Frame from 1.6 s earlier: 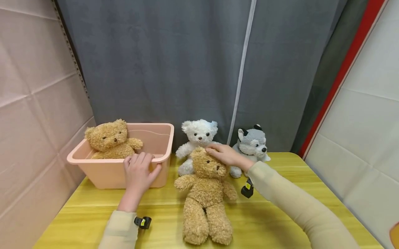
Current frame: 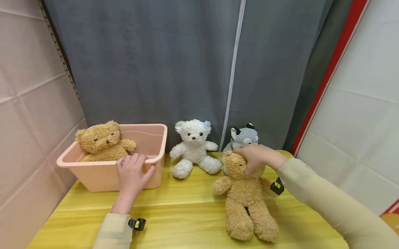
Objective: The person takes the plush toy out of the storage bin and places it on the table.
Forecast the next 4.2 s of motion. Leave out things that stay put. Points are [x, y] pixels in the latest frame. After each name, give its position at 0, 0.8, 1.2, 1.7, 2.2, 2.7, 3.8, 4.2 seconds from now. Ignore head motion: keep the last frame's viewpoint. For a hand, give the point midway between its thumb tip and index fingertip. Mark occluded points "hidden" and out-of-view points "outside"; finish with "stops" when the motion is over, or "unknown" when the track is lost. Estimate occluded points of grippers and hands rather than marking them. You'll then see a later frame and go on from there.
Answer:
brown teddy bear: [246, 192] [248, 190] [248, 190] [250, 195] [251, 196] stops
right hand: [240, 161] [236, 151] [241, 157] [243, 159] [239, 155] [243, 153] [232, 139] [209, 137]

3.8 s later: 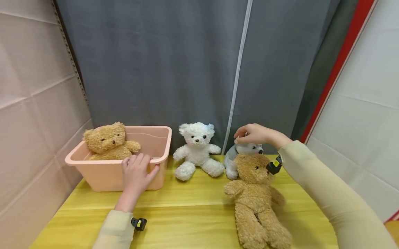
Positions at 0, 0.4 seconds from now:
right hand: [235, 141] [212, 138]

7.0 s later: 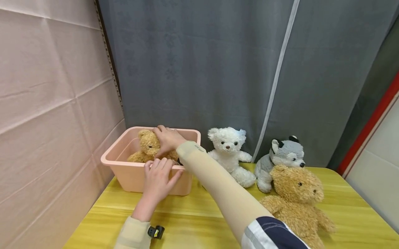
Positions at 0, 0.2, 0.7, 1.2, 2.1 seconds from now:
right hand: [151, 144] [151, 144] [149, 144] [147, 146] [150, 131]

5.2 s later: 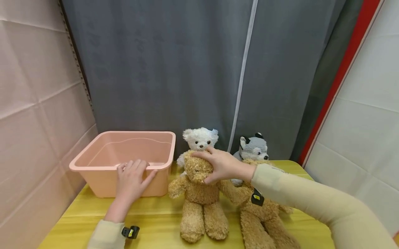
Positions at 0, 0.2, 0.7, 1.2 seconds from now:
brown teddy bear: [202, 192] [201, 200] stops
right hand: [197, 169] [198, 174] [195, 166] [202, 153]

